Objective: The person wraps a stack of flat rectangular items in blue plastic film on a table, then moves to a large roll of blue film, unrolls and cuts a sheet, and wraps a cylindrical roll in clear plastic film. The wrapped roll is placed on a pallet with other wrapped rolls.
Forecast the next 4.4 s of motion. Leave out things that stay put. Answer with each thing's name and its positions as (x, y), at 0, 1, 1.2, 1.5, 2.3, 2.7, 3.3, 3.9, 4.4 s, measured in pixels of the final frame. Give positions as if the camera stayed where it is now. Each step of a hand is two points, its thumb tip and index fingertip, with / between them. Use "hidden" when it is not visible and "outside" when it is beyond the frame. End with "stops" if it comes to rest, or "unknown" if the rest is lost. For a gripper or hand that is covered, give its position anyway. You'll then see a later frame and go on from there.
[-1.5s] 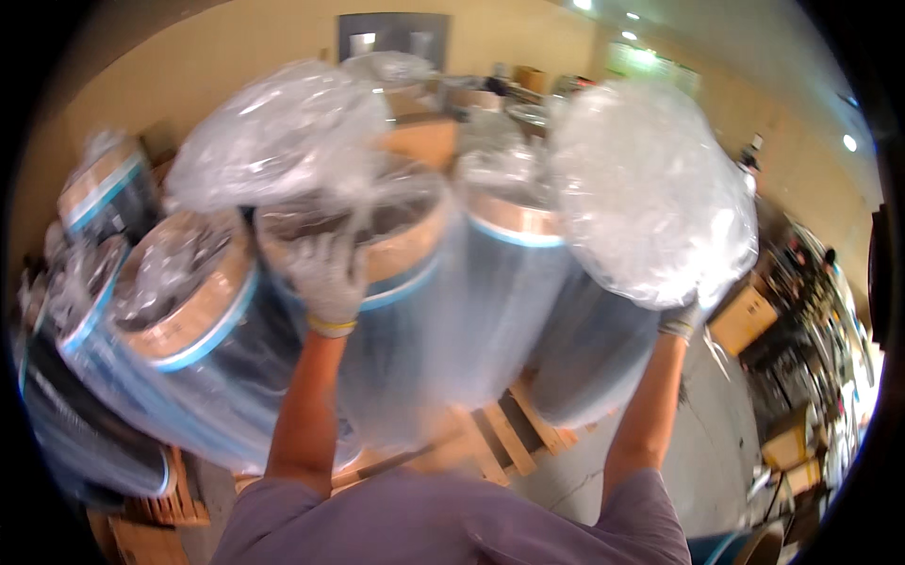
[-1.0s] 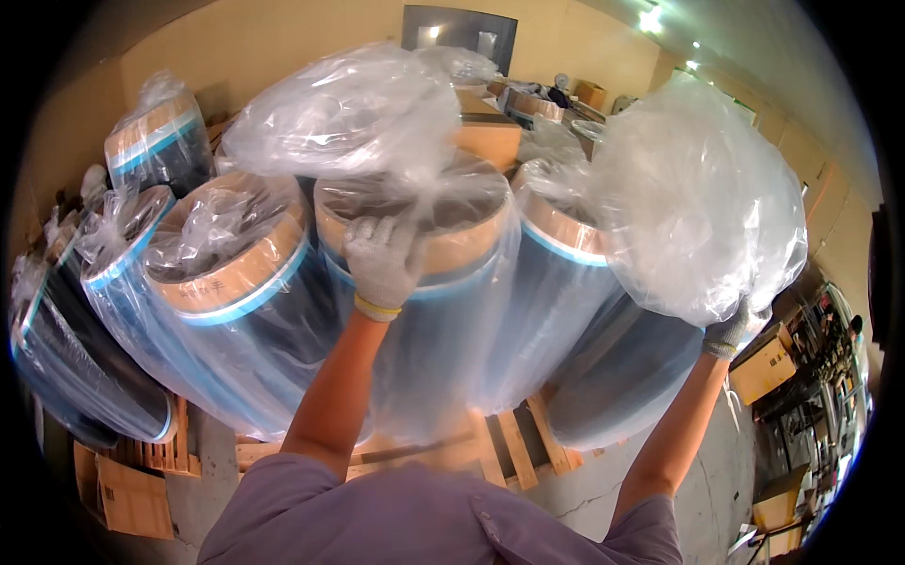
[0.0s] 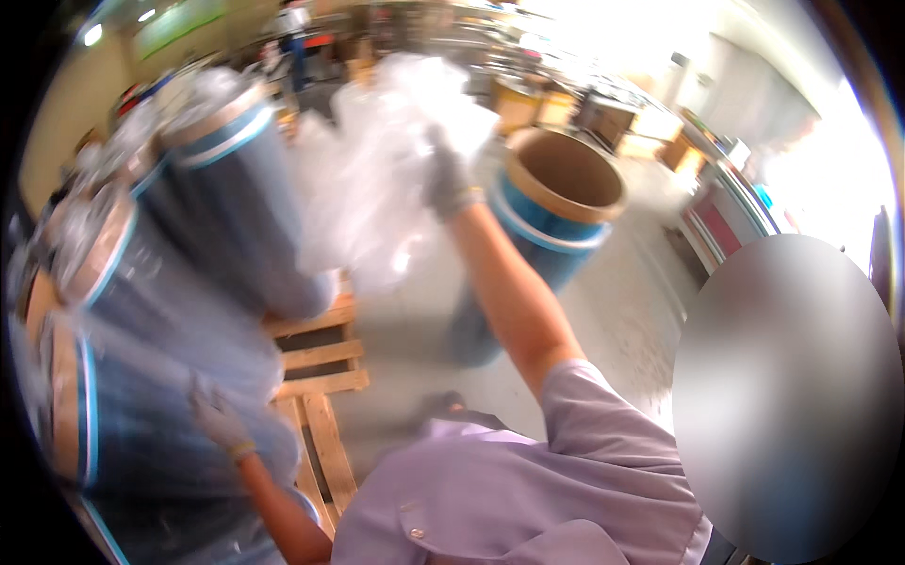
clear plastic bag: (385, 169) (585, 113) (585, 114) (579, 125) (577, 138) (596, 150) (604, 150) (600, 123) (585, 136)
left hand: (211, 385)/(195, 376) (417, 177)/(417, 172) (439, 162)/(439, 158) (466, 160)/(466, 159) (515, 157)/(494, 137) (514, 165)/(497, 144) (566, 167)/(579, 140) (579, 132)/(580, 128) (569, 145)/(576, 147)
right hand: (442, 123)/(427, 122) (622, 125)/(599, 111) (628, 135)/(609, 123) (629, 149)/(611, 144) (637, 167)/(619, 163) (643, 193)/(628, 188) (594, 208)/(597, 200) (605, 181)/(643, 161) (629, 216)/(631, 210)

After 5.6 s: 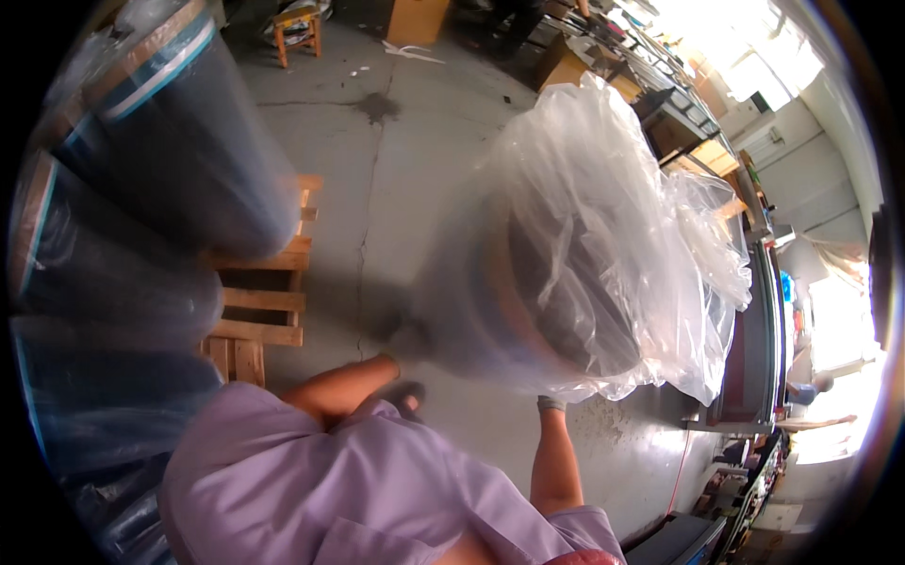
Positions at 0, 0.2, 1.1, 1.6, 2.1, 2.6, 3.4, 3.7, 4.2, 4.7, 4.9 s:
clear plastic bag: (580, 254) (575, 255) (576, 263) (556, 258) (560, 279) (538, 274) (583, 332) (598, 448) (633, 497) (646, 533) (639, 546)
blue film roll with cardboard core: (516, 304) (516, 304) (516, 304) (516, 304) (516, 304) (516, 304) (540, 339) (566, 431) (606, 479) (617, 523) (617, 537)
left hand: (422, 341)/(422, 334) (426, 308)/(424, 291) (418, 302)/(414, 300) (403, 335)/(400, 326) (433, 257)/(441, 240) (397, 305)/(400, 295) (570, 420)/(581, 390) (535, 501)/(542, 487) (605, 512)/(632, 496) (594, 539)/(589, 521) (602, 536)/(598, 524)
right hand: (546, 362)/(558, 351) (494, 389)/(509, 378) (533, 382)/(539, 377) (541, 386)/(549, 376) (507, 390)/(513, 383) (551, 371)/(547, 367) (594, 409)/(614, 400) (545, 516)/(562, 510) (593, 535)/(610, 520) outside/(618, 563) outside

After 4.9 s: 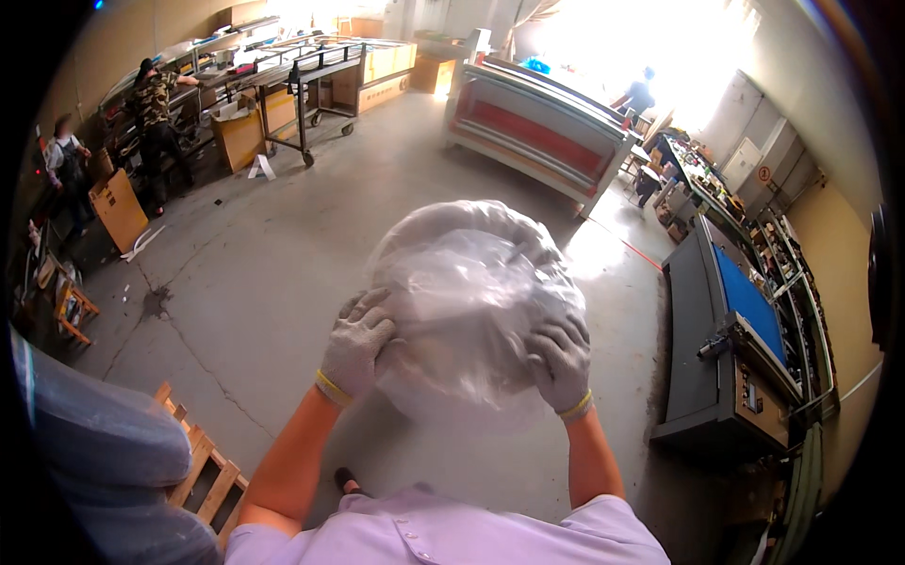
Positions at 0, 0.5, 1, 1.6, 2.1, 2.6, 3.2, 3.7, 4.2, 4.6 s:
clear plastic bag: (474, 304) (525, 344) (538, 336) (506, 309) (532, 324) (584, 345) (556, 361) (346, 367) (294, 396) (312, 389)
blue film roll with cardboard core: (470, 325) (510, 364) (526, 362) (503, 339) (524, 347) (573, 367) (547, 383) (350, 389) (329, 398) (359, 390)
left hand: (406, 339)/(390, 337) (484, 361)/(493, 334) (510, 410)/(505, 393) (498, 383)/(488, 367) (557, 412)/(553, 395) (575, 368)/(565, 363) (518, 405)/(516, 392) (258, 455)/(247, 445) outside (261, 452)/(263, 467)
right hand: (530, 354)/(536, 345) (526, 424)/(535, 422) (605, 422)/(607, 401) (597, 341)/(597, 338) (617, 365)/(616, 363) (641, 428)/(636, 414) (641, 415)/(636, 381) (329, 378)/(331, 372) (300, 403)/(302, 399) (488, 449)/(492, 450)

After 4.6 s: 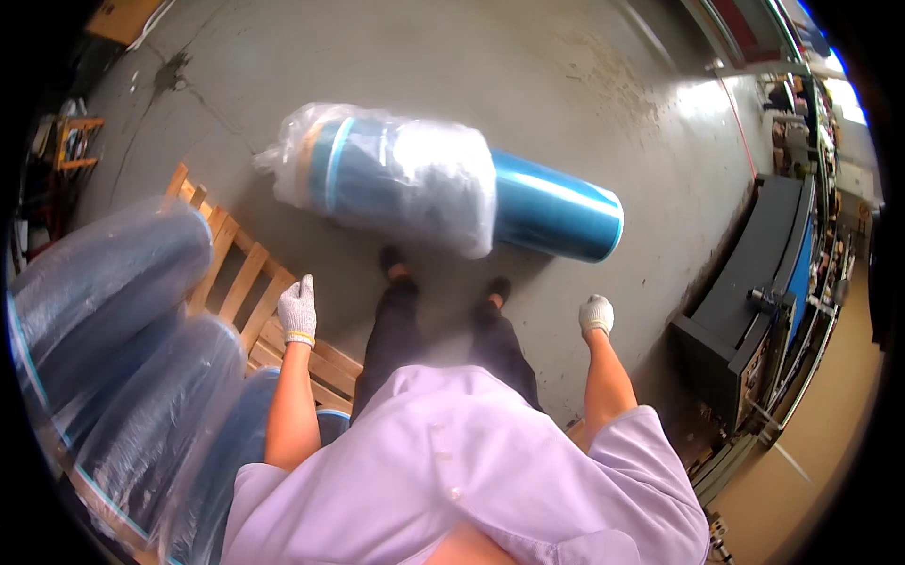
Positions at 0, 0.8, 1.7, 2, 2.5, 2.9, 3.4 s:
clear plastic bag: (389, 177) (459, 183) (300, 183) (224, 220) (233, 226) (258, 251) (235, 236)
blue film roll with cardboard core: (460, 186) (484, 204) (425, 192) (280, 135) (85, 203) (90, 237) (90, 237)
left hand: (309, 279)/(310, 296) (524, 229)/(519, 232) (399, 204)/(408, 206) (217, 213)/(205, 201) (194, 263)/(195, 258) (234, 283)/(238, 278) (208, 281)/(205, 280)
right hand: (583, 301)/(585, 301) (616, 235)/(614, 242) (680, 190)/(645, 169) (78, 180)/(110, 154) (54, 216)/(37, 208) (232, 159)/(249, 137) (290, 213)/(293, 205)

